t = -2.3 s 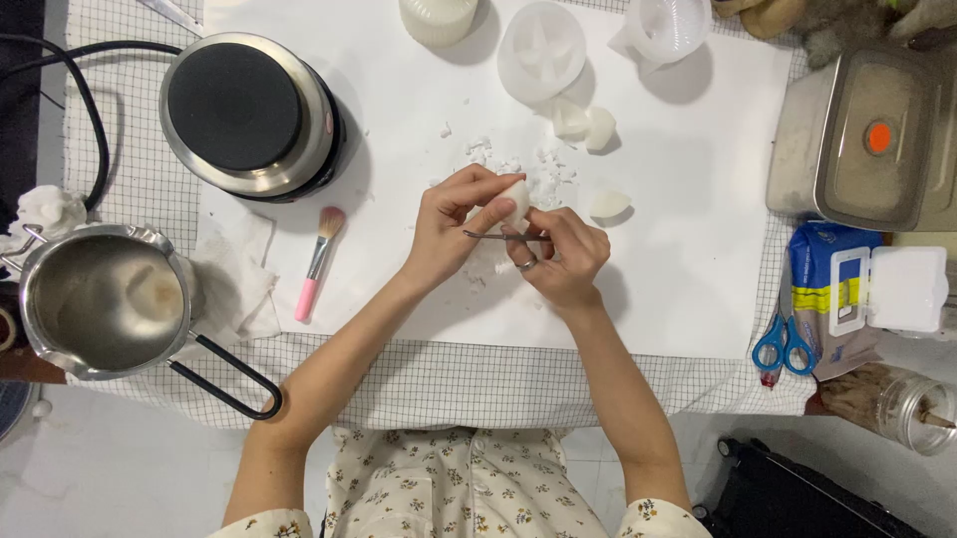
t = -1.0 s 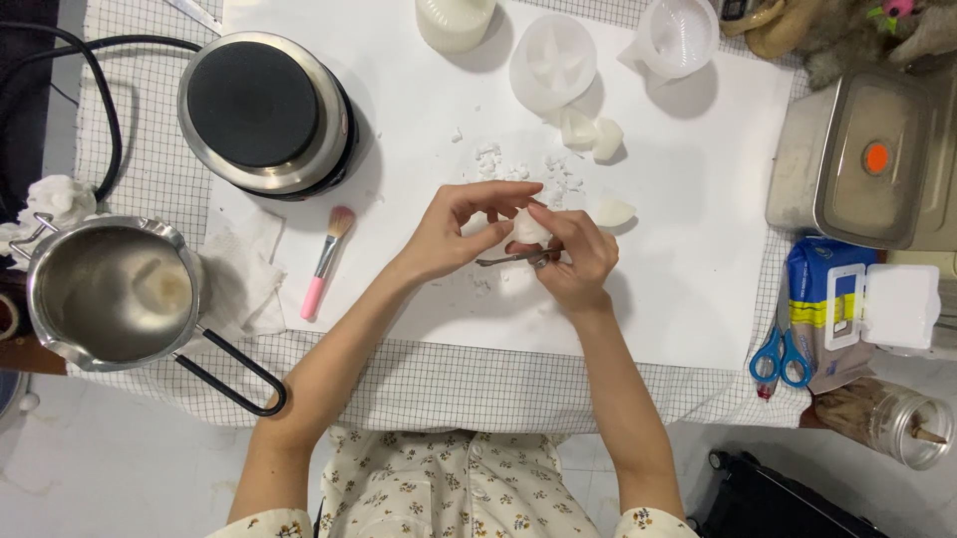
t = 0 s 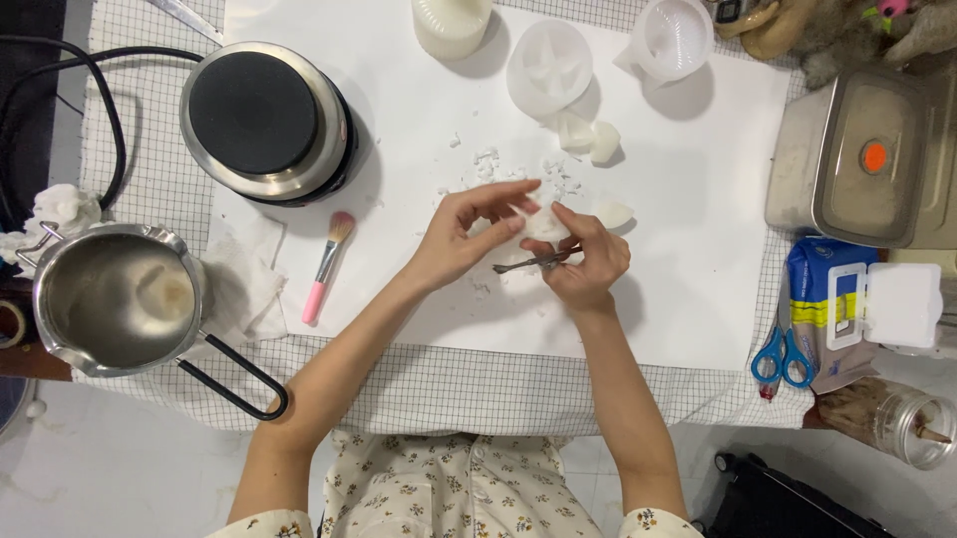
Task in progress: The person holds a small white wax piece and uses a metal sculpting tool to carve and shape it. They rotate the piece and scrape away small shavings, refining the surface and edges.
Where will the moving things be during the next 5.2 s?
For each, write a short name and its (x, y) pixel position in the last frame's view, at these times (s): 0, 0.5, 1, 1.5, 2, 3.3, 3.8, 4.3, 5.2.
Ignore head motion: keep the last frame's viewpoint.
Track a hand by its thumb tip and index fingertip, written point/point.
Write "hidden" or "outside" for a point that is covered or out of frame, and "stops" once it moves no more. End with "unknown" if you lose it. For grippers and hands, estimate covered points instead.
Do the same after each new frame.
small white wax piece: (544, 223) (549, 222) (548, 219) (535, 227) (548, 220) (535, 232) (538, 229) (517, 227) (513, 229)
metal sculpting tool: (550, 259) (553, 255) (548, 248) (544, 263) (557, 260) (540, 275) (553, 286) (534, 280) (532, 275)
left hand: (526, 227)/(536, 183) (519, 224)/(531, 211) (535, 240)/(544, 213) (545, 245)/(526, 221) (541, 239)/(531, 215) (541, 259)/(525, 233) (535, 239)/(533, 212) (514, 236)/(522, 210) (520, 234)/(533, 208)
right hand: (530, 236)/(556, 206) (527, 235)/(560, 208) (529, 227)/(555, 202) (528, 233)/(541, 210) (537, 225)/(561, 205) (536, 235)/(531, 230) (529, 244)/(552, 217) (509, 244)/(516, 223) (515, 236)/(517, 213)

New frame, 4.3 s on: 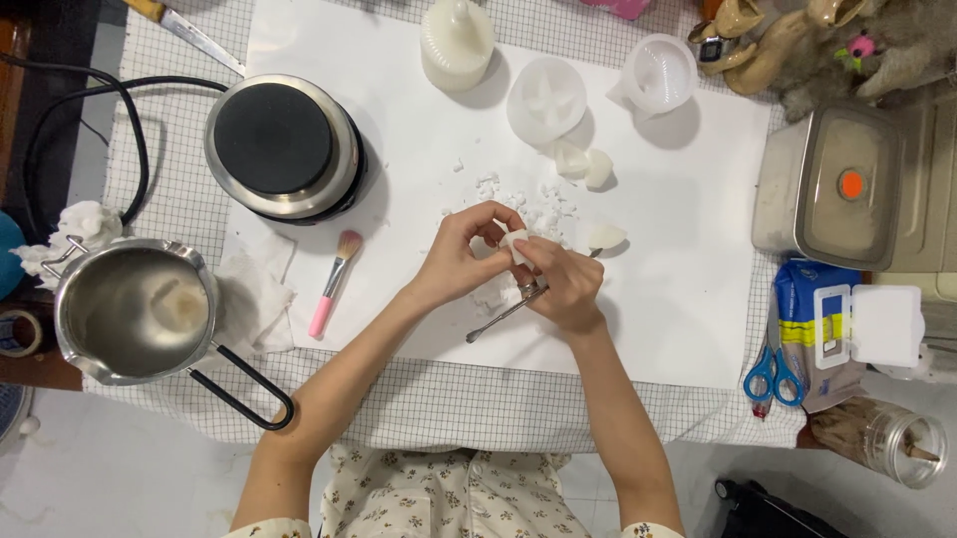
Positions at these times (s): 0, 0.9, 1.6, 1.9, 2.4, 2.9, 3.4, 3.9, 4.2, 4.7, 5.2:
small white wax piece: (517, 245) (513, 247) (524, 238) (540, 232) (534, 234) (542, 234) (543, 234) (530, 243) (525, 251) (540, 262) (532, 250)
metal sculpting tool: (532, 296) (531, 291) (539, 280) (548, 272) (544, 271) (549, 273) (550, 272) (540, 281) (537, 288) (546, 300) (544, 294)
left hand: (514, 254)/(522, 229) (519, 252)/(532, 228) (522, 249)/(531, 217) (534, 245)/(534, 229) (535, 245)/(526, 232) (539, 248)/(538, 227) (539, 248)/(543, 227) (536, 256)/(526, 240) (532, 260)/(519, 251) (535, 269)/(529, 259) (531, 264)/(536, 246)
right hand: (509, 261)/(516, 242) (515, 254)/(517, 232) (525, 244)/(534, 222) (531, 240)/(552, 216) (535, 238)/(543, 214) (536, 240)/(552, 216) (536, 241)/(552, 217) (532, 246)/(536, 223) (529, 255)/(527, 232) (533, 261)/(540, 239) (534, 251)/(540, 237)

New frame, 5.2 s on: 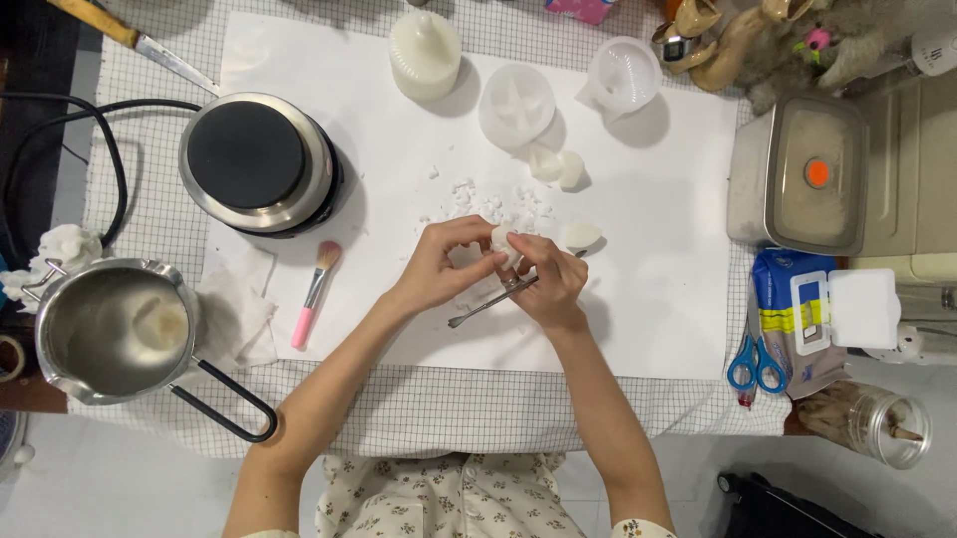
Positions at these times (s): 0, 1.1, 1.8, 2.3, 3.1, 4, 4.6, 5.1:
small white wax piece: (504, 245) (490, 239) (512, 239) (499, 241) (494, 246) (504, 244) (496, 262) (490, 260)
left hand: (504, 259)/(508, 242) (496, 255)/(496, 234) (476, 224)/(498, 220) (498, 248)/(488, 228) (496, 247)/(494, 241) (504, 246)/(512, 228) (492, 275)/(492, 259) (489, 276)/(486, 261)
right hand: (505, 246)/(509, 232) (492, 250)/(494, 236) (504, 251)/(517, 207) (489, 251)/(488, 219) (485, 260)/(486, 229) (488, 261)/(512, 215) (477, 288)/(479, 234) (481, 286)/(478, 234)

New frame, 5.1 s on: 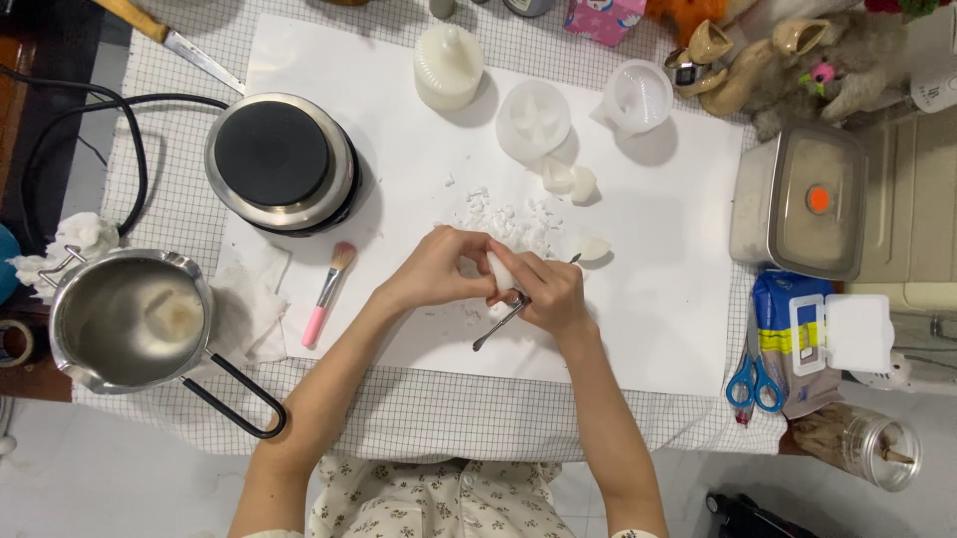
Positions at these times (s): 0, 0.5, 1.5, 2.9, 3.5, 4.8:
small white wax piece: (501, 271) (508, 262) (512, 243) (519, 248) (516, 252) (529, 245)
metal sculpting tool: (525, 302) (531, 297) (530, 286) (538, 289) (533, 291) (543, 292)
left hand: (499, 286)/(497, 271) (499, 272)/(508, 267) (490, 241)/(497, 248) (504, 240)/(497, 255) (510, 258)/(501, 256) (511, 257)/(526, 212)
right hand: (492, 295)/(491, 245) (494, 290)/(504, 237) (501, 256)/(515, 219) (521, 255)/(520, 226) (515, 254)/(512, 228) (527, 263)/(533, 222)

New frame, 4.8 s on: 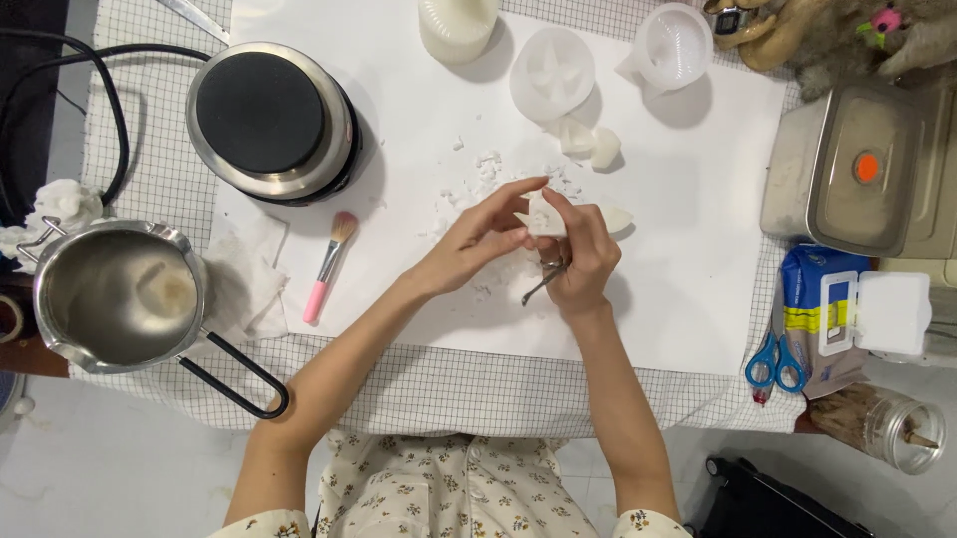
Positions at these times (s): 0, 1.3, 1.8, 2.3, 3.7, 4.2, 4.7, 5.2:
small white wax piece: (544, 218) (497, 207) (498, 205) (492, 198) (481, 215) (482, 197) (491, 193) (495, 213)
metal sculpting tool: (558, 271) (576, 238) (575, 237) (566, 230) (598, 218) (626, 234) (621, 233) (586, 268)
left hand: (523, 231)/(541, 181) (512, 212)/(518, 173) (512, 216)/(525, 178) (509, 215)/(513, 173) (508, 216)/(502, 204) (497, 202)/(496, 187) (513, 219)/(510, 173) (530, 237)/(517, 202)
right hand: (541, 239)/(549, 192) (542, 219)/(542, 227) (533, 221)/(542, 227) (536, 222)/(539, 218) (592, 217)/(609, 198) (611, 228)/(627, 191) (592, 225)/(572, 227) (536, 252)/(535, 243)

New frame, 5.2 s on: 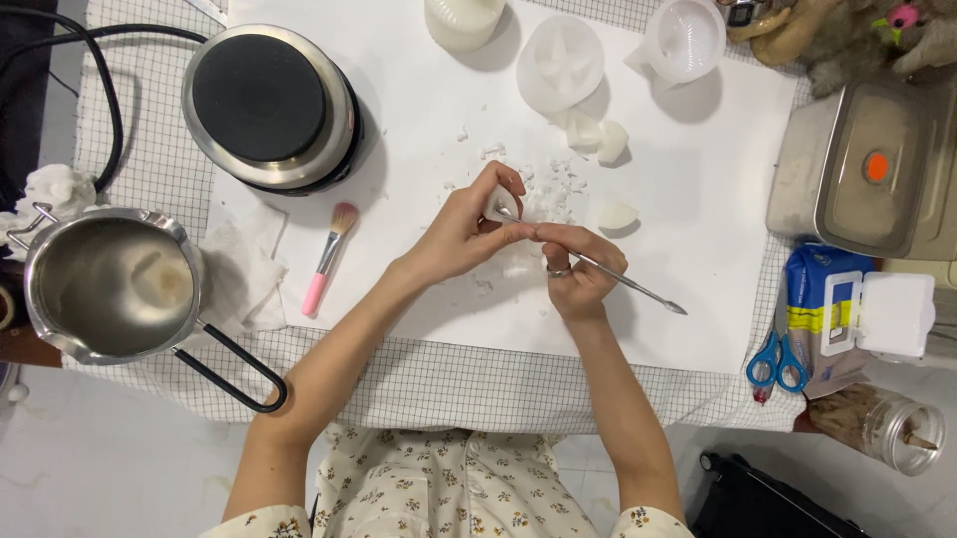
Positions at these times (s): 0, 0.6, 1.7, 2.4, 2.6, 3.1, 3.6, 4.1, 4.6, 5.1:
small white wax piece: (501, 205) (510, 218) (480, 194) (499, 205) (498, 207) (499, 205) (498, 217) (503, 225) (501, 225) (501, 209)
metal sculpting tool: (594, 263) (598, 269) (602, 270) (578, 278) (584, 274) (597, 270) (581, 285) (601, 273) (604, 259) (626, 229)
left hand: (536, 231)/(523, 194) (540, 240)/(532, 210) (525, 213)/(515, 178) (534, 226)/(533, 192) (533, 229)/(532, 195) (540, 237)/(531, 193) (538, 237)/(531, 210) (539, 243)/(528, 226) (534, 243)/(523, 226) (537, 251)/(528, 208)
right hand: (543, 246)/(541, 236) (551, 254)/(545, 240) (570, 264)/(560, 245) (545, 266)/(539, 247) (553, 261)/(543, 246) (557, 253)/(543, 245) (542, 266)/(532, 255) (561, 257)/(540, 257) (565, 242)/(540, 252) (605, 222)/(575, 237)

